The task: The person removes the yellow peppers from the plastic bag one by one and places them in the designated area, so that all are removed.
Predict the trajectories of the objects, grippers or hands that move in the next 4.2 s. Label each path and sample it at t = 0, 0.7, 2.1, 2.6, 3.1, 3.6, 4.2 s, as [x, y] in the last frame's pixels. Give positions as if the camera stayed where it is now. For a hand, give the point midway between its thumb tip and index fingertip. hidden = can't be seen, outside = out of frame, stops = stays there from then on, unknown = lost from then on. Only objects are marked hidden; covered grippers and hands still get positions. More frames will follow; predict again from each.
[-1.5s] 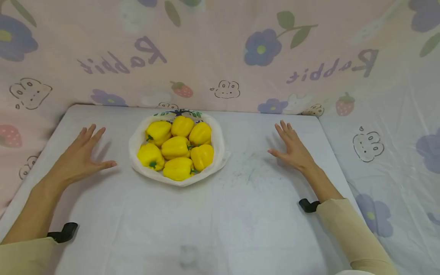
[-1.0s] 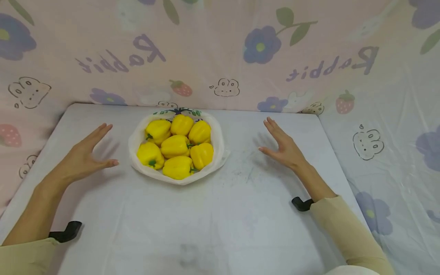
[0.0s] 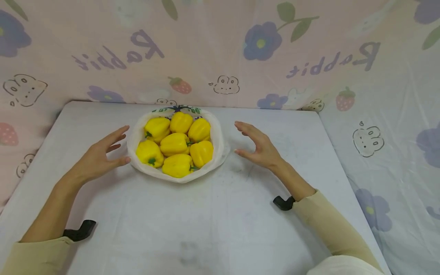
yellow bell pepper: [201, 154] [201, 154] [201, 154] [202, 154] [203, 149] [207, 143] [216, 126]
left hand: [130, 144] [140, 145] [144, 145] [144, 147] [144, 147] [143, 146] [142, 138]
right hand: [238, 139] [220, 144] [202, 153] [203, 154] [205, 148] [209, 142] [219, 124]

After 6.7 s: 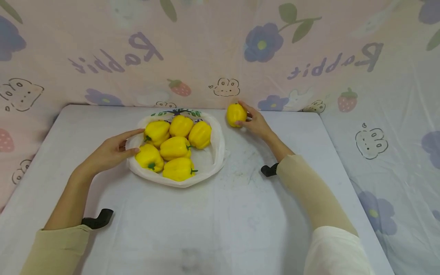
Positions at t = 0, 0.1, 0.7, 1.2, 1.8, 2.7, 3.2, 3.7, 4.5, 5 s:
right hand: [239, 111] [239, 111] [241, 106] [239, 107] [229, 114] [211, 127] [208, 128] [203, 131] stops

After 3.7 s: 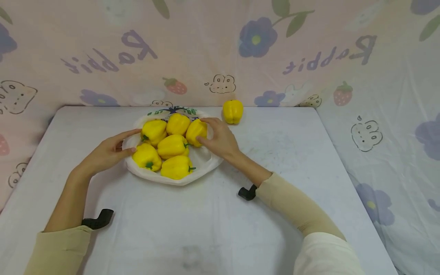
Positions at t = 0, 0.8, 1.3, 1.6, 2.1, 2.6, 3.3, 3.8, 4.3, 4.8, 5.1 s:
yellow bell pepper: [197, 133] [196, 133] [198, 131] [198, 128] [205, 120] [217, 116] [235, 109] [243, 105] [251, 104] [254, 108] [253, 112]
right hand: [200, 128] [196, 131] [197, 129] [199, 124] [205, 118] [218, 113] [237, 107] [245, 103] [254, 101] [256, 106] [256, 110]

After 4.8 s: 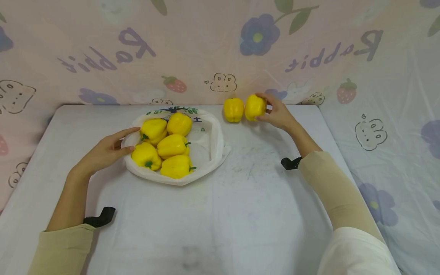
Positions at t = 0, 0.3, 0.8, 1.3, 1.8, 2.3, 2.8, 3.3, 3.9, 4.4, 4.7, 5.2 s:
right hand: [258, 105] [257, 108] [257, 110] [258, 106] [251, 105] [241, 108] [224, 110] [206, 112] [192, 119] [186, 122] stops

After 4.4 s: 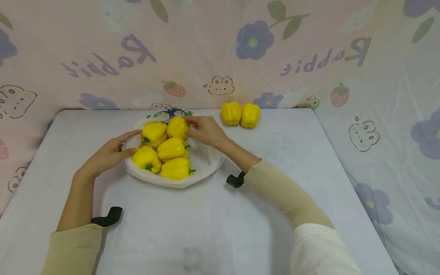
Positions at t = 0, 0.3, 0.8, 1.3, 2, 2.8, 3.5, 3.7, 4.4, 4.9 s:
yellow bell pepper: [178, 128] [178, 128] [179, 126] [179, 125] [187, 124] [197, 123] [212, 118] [217, 115] [239, 110] [254, 106]
right hand: [185, 125] [182, 124] [182, 124] [181, 124] [189, 122] [200, 120] [216, 115] [222, 113] [243, 108] [258, 105]

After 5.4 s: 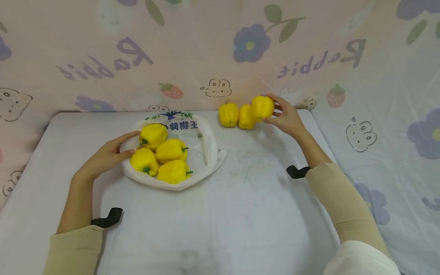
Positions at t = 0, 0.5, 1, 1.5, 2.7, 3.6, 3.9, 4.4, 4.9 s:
yellow bell pepper: [262, 108] [267, 112] [268, 118] stops
right hand: [267, 106] [272, 110] [274, 117] [273, 119] [270, 113] [246, 116] [233, 120] [213, 128] [192, 131]

